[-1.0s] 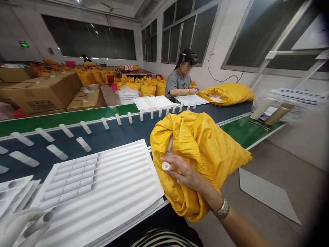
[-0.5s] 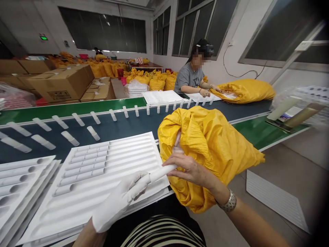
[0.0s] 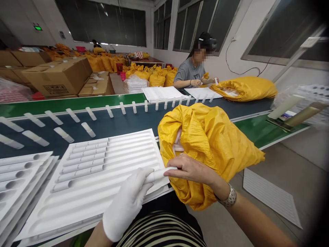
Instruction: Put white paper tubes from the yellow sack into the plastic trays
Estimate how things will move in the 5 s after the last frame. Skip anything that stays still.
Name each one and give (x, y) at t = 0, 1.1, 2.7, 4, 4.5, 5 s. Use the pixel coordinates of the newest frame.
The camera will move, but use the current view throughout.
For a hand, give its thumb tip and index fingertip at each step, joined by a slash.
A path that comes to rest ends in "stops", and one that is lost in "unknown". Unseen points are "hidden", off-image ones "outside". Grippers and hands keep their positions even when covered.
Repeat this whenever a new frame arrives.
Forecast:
white tube with rounded end: (162, 174) (157, 173) (157, 174) hidden (74, 125) (74, 125)
hollow white paper tube: (148, 178) (147, 178) (144, 182) hidden (80, 130) (80, 130)
white tube with rounded end: hidden hidden hidden hidden (175, 147) (162, 159)
right hand: (164, 175)/(171, 177) (158, 170)/(172, 179) (160, 177)/(162, 175) unknown

